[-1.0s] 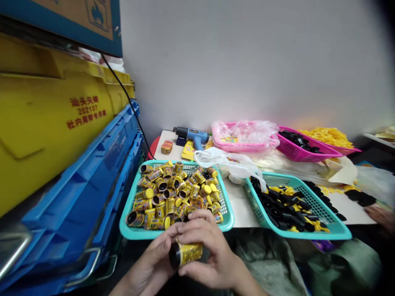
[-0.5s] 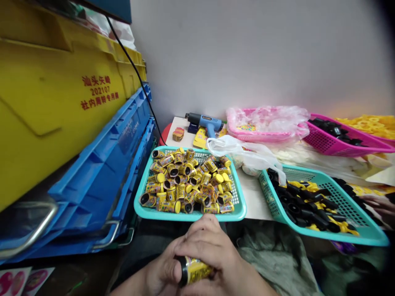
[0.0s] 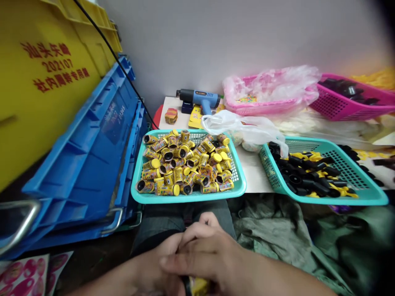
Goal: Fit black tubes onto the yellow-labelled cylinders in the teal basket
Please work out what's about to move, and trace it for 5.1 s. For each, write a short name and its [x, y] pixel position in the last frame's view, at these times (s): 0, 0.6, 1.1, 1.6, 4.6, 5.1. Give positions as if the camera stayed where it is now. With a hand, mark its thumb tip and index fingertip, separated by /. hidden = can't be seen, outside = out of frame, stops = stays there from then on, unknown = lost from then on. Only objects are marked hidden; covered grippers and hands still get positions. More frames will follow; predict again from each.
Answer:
yellow-labelled black cylinder: [197, 286] [193, 277] [190, 283] [199, 246] hidden hidden
left hand: outside/[223, 251] outside/[207, 256] unknown
right hand: outside/[159, 268] outside/[175, 270] outside/[171, 295] [182, 291]/[176, 242] [293, 160]/[298, 160] [241, 140]/[238, 139]

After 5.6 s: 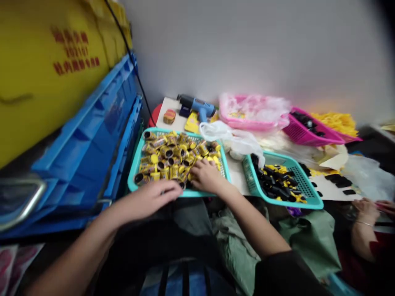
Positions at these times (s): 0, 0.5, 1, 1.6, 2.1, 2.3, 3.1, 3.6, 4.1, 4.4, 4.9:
yellow printed label sleeve: hidden [199, 177] [192, 171] [180, 171] [192, 171] [194, 174] [190, 191] [178, 194] [155, 169] hidden hidden
black tube with yellow cap: hidden hidden hidden [205, 146] [220, 167] [213, 175] [201, 187] [183, 193] [158, 168] hidden hidden
yellow printed label sleeve: hidden hidden hidden hidden hidden hidden hidden hidden hidden [195, 175] [191, 163]
left hand: [173, 206]/[170, 212] [183, 179]/[183, 184] [189, 174]/[187, 168] [178, 172]/[177, 170] [189, 169]/[192, 170] [185, 170]/[180, 158] [188, 188]/[193, 182] [187, 199]/[188, 189] [161, 170]/[161, 157] [171, 181]/[175, 176] [188, 166]/[183, 166]
right hand: [191, 184]/[191, 176] [201, 173]/[203, 173] [200, 176]/[199, 181] [207, 152]/[205, 146] [225, 165]/[216, 162] [219, 174]/[217, 168] [202, 193]/[199, 181] [192, 190]/[183, 186] [214, 151]/[213, 151] [195, 175]/[196, 170] [193, 166]/[192, 159]

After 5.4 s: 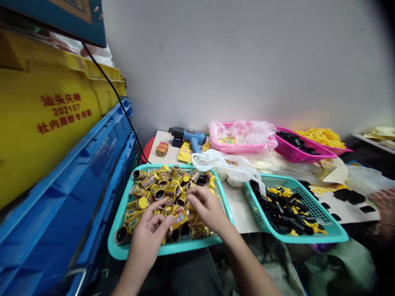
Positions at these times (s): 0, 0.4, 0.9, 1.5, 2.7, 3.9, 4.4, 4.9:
yellow printed label sleeve: [178, 217] [175, 220] [170, 222] [172, 230] [163, 236] [162, 246] [156, 205] [154, 205]
black tube with yellow cap: [201, 179] [198, 177] [194, 212] [189, 224] [181, 232] [169, 246] [153, 205] [151, 204]
yellow printed label sleeve: hidden hidden hidden hidden hidden hidden [198, 213] [190, 220]
left hand: [173, 215]/[166, 201] [164, 222]/[167, 216] [161, 225]/[163, 218] [169, 229]/[174, 225] [176, 243]/[173, 228] [181, 252]/[178, 239] [157, 217]/[159, 206] [187, 228]/[174, 206]
right hand: [188, 195]/[186, 196] [200, 179]/[198, 177] [196, 219]/[188, 200] [190, 239]/[190, 217] [183, 252]/[182, 225] [186, 244]/[176, 229] [199, 200]/[201, 202] [205, 230]/[196, 218]

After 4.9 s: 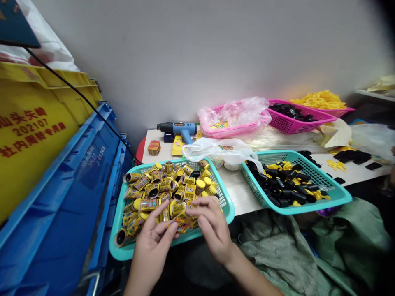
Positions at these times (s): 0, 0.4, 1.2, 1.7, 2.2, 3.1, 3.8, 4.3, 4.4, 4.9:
yellow printed label sleeve: [180, 213] [175, 218] [175, 226] [155, 237] [158, 223] [162, 237] [155, 222] hidden hidden hidden
black tube with yellow cap: [196, 175] [196, 175] [195, 173] [194, 172] [176, 210] [169, 232] [159, 220] hidden hidden hidden
black tube with yellow cap: hidden hidden hidden hidden hidden hidden hidden [188, 167] [189, 169] [219, 172]
left hand: [178, 221]/[166, 203] [167, 224]/[161, 222] [171, 223]/[169, 218] [144, 235]/[151, 227] [151, 224]/[156, 215] [171, 236]/[169, 225] [162, 226]/[167, 215] [162, 223]/[166, 215] [160, 225]/[165, 216] [194, 194]/[192, 188]
right hand: [195, 221]/[185, 211] [180, 220]/[183, 218] unknown

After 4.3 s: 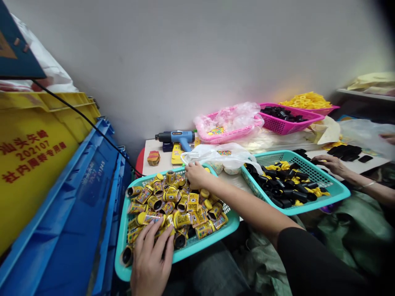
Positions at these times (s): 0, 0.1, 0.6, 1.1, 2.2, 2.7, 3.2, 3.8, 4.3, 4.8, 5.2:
black tube with yellow cap: [190, 175] [191, 177] [221, 179] [225, 207] [195, 237] [196, 241] [193, 227] [179, 246] [154, 221] hidden hidden
yellow printed label sleeve: hidden hidden [190, 197] [189, 203] [174, 233] [178, 239] [178, 239] [174, 249] [151, 223] hidden hidden
left hand: [168, 236]/[172, 227] [167, 238]/[171, 229] [198, 203]/[195, 197] [189, 204]/[180, 210] [166, 234]/[157, 223] [170, 240]/[165, 228] [171, 241]/[171, 233] [181, 252]/[178, 236] [160, 224]/[160, 212] [182, 220]/[185, 210] [190, 201]/[194, 185]
right hand: [190, 183]/[188, 180] [192, 181]/[190, 175] [228, 176]/[216, 175] [222, 185]/[211, 202] [175, 244]/[180, 242] [185, 220]/[189, 236] [198, 207]/[191, 220] [208, 227]/[177, 209] [184, 194]/[181, 195] unknown

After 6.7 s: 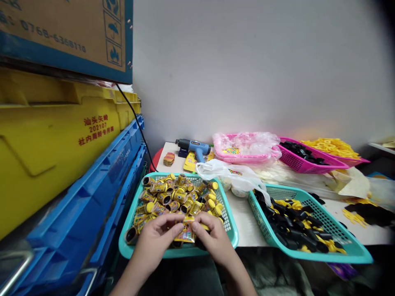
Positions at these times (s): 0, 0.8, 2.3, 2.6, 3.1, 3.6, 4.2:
black tube with yellow cap: [201, 234] [195, 228] hidden hidden hidden hidden hidden
black tube with yellow cap: hidden hidden [197, 194] [212, 180] [211, 227] [198, 234] [206, 224]
yellow printed label sleeve: hidden hidden [198, 217] [199, 221] [198, 232] [189, 220] [183, 226]
left hand: [183, 225]/[182, 214] [183, 232]/[185, 223] [194, 219]/[201, 210] [190, 213]/[194, 214] [184, 228]/[191, 236] [188, 224]/[180, 212] [177, 228]/[175, 221]
right hand: [194, 222]/[194, 230] [197, 237]/[195, 221] [204, 202]/[199, 196] [208, 186]/[205, 182] [204, 227]/[199, 228] [201, 218]/[196, 223] [212, 220]/[206, 215]

